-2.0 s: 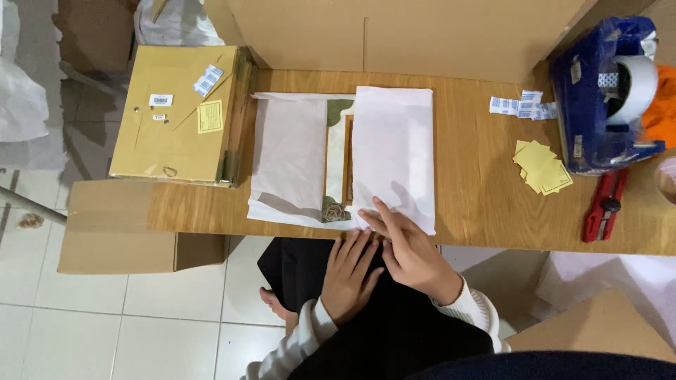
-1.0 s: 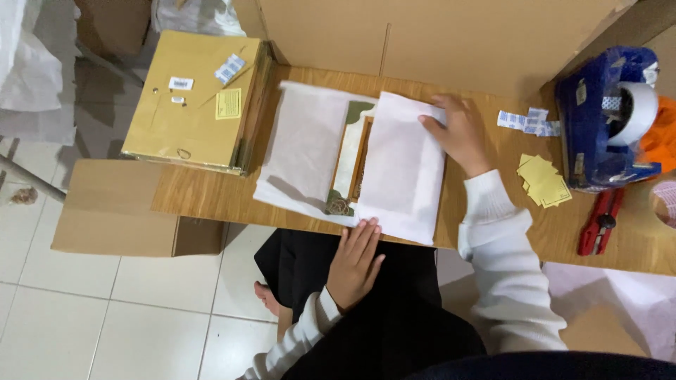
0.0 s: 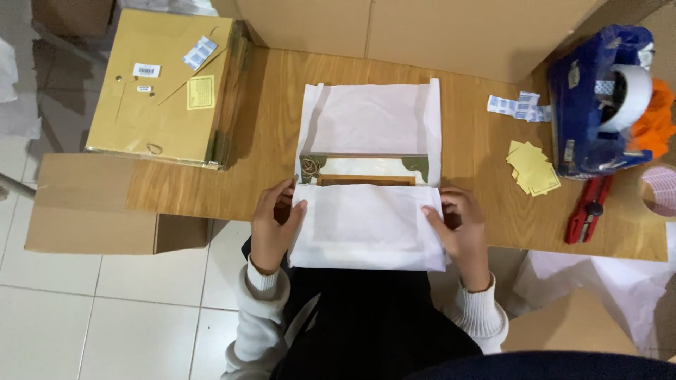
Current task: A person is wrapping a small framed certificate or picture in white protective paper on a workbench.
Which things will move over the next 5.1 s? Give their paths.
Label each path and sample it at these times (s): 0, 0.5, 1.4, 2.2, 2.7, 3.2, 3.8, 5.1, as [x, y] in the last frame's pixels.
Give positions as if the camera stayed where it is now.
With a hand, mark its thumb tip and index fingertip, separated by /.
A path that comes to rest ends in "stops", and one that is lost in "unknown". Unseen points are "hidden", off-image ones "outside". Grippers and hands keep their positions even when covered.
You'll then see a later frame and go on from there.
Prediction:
left hand: [305, 202]/[293, 183] [305, 194]/[301, 185] [300, 194]/[301, 187] [300, 190]/[295, 178] [301, 185]/[300, 178] [303, 188]/[298, 153] [306, 190]/[307, 146] [308, 191]/[311, 154]
right hand: [425, 208]/[439, 197] [431, 193]/[434, 185] [429, 194]/[433, 188] [434, 190]/[441, 184] [429, 189]/[433, 183] [421, 183]/[426, 160] [419, 188]/[427, 148] [417, 187]/[417, 152]

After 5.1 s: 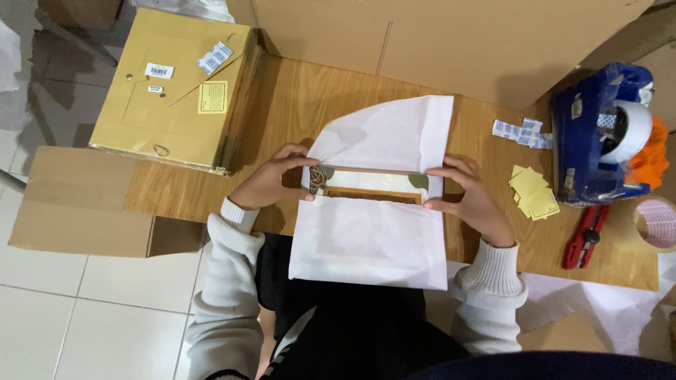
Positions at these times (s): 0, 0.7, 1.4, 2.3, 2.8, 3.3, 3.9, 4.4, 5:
white wrapping paper: [373, 205] [371, 207] [368, 205] [370, 226] [371, 228] [374, 227] stops
left hand: [313, 201]/[318, 164] [313, 201]/[320, 163] [311, 200]/[315, 159] [307, 195]/[317, 173] [303, 199]/[312, 186] [305, 204]/[315, 189] [299, 206]/[309, 188] stops
right hand: [424, 204]/[424, 169] [421, 208]/[423, 172] [419, 208]/[421, 171] [423, 204]/[425, 180] [435, 216]/[425, 204] [440, 225]/[434, 202] [441, 209]/[455, 192] [445, 207]/[451, 208] [439, 206]/[440, 218]

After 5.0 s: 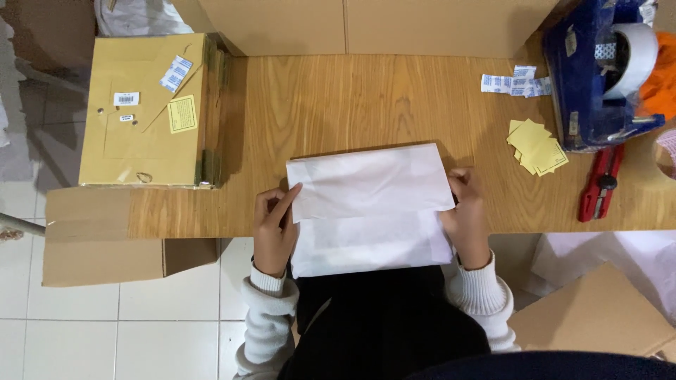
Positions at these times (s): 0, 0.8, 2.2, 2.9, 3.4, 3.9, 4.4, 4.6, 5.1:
white wrapping paper: [370, 210] [371, 213] [369, 213] [366, 214] [369, 216] [367, 216] [367, 196] [367, 183] [370, 179]
left hand: [289, 206]/[296, 187] [293, 201]/[300, 193] [302, 210]/[293, 198] [294, 212]/[292, 202] [292, 214]/[296, 201] [296, 226]/[300, 204] [312, 210]/[312, 195] [309, 202]/[306, 183] [304, 187]/[303, 174]
right hand: [434, 182]/[437, 194] [462, 170]/[439, 183] [438, 204]/[435, 180] [430, 204]/[417, 195] [445, 208]/[425, 202] [417, 286]/[432, 212] [413, 260]/[433, 187] [408, 249]/[433, 179] [407, 242]/[431, 176]

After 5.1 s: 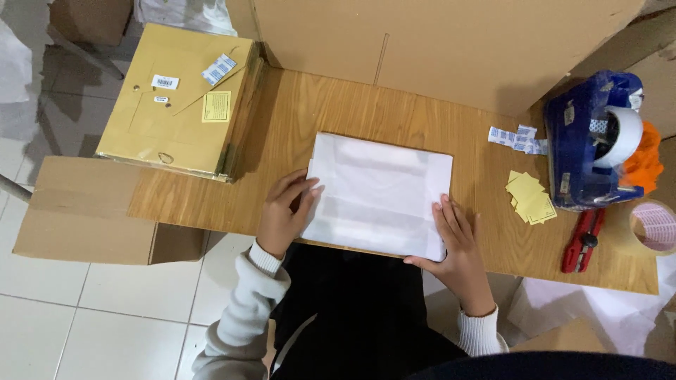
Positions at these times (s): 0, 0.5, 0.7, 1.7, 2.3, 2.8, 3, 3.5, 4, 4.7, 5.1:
left hand: [315, 192]/[316, 179] [323, 166]/[309, 146] [316, 167]/[305, 150] [325, 167]/[310, 149] [318, 166]/[311, 145] [319, 170]/[322, 168] [321, 186]/[320, 168] [320, 188]/[323, 176] [319, 173]/[312, 159] [311, 171]/[303, 153] [313, 176]/[315, 170]
right hand: [402, 262]/[434, 203] [399, 261]/[431, 204] [401, 260]/[423, 209] stops

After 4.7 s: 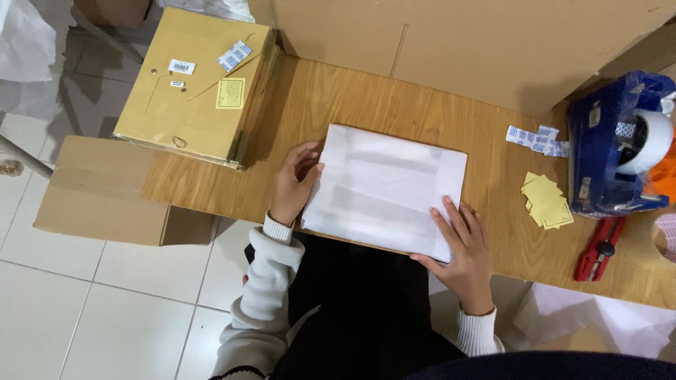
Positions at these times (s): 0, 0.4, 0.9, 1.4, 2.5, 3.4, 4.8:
left hand: [321, 162]/[315, 143] [323, 167]/[326, 161] [327, 161]/[312, 141] [324, 160]/[313, 145] [325, 181]/[330, 178] [327, 172]/[332, 158] [304, 156]/[309, 145]

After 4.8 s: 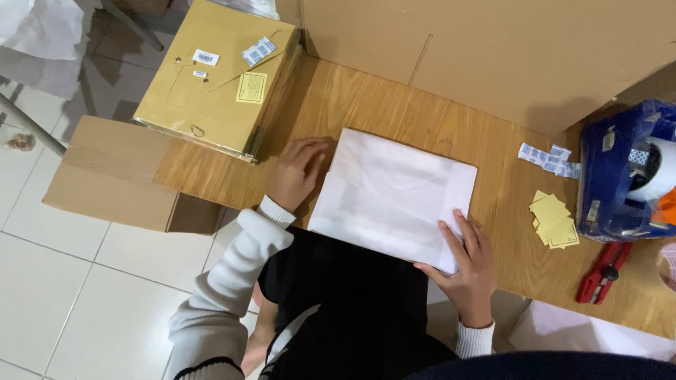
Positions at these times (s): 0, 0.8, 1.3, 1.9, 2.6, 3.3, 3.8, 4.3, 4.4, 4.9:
left hand: [320, 156]/[326, 146] [329, 167]/[339, 147] [330, 163]/[336, 158] [328, 165]/[329, 168] [329, 174]/[328, 164] [328, 172]/[332, 168] [336, 178]/[329, 181] [337, 181]/[329, 178] [337, 180]/[327, 161] [344, 180]/[361, 171]

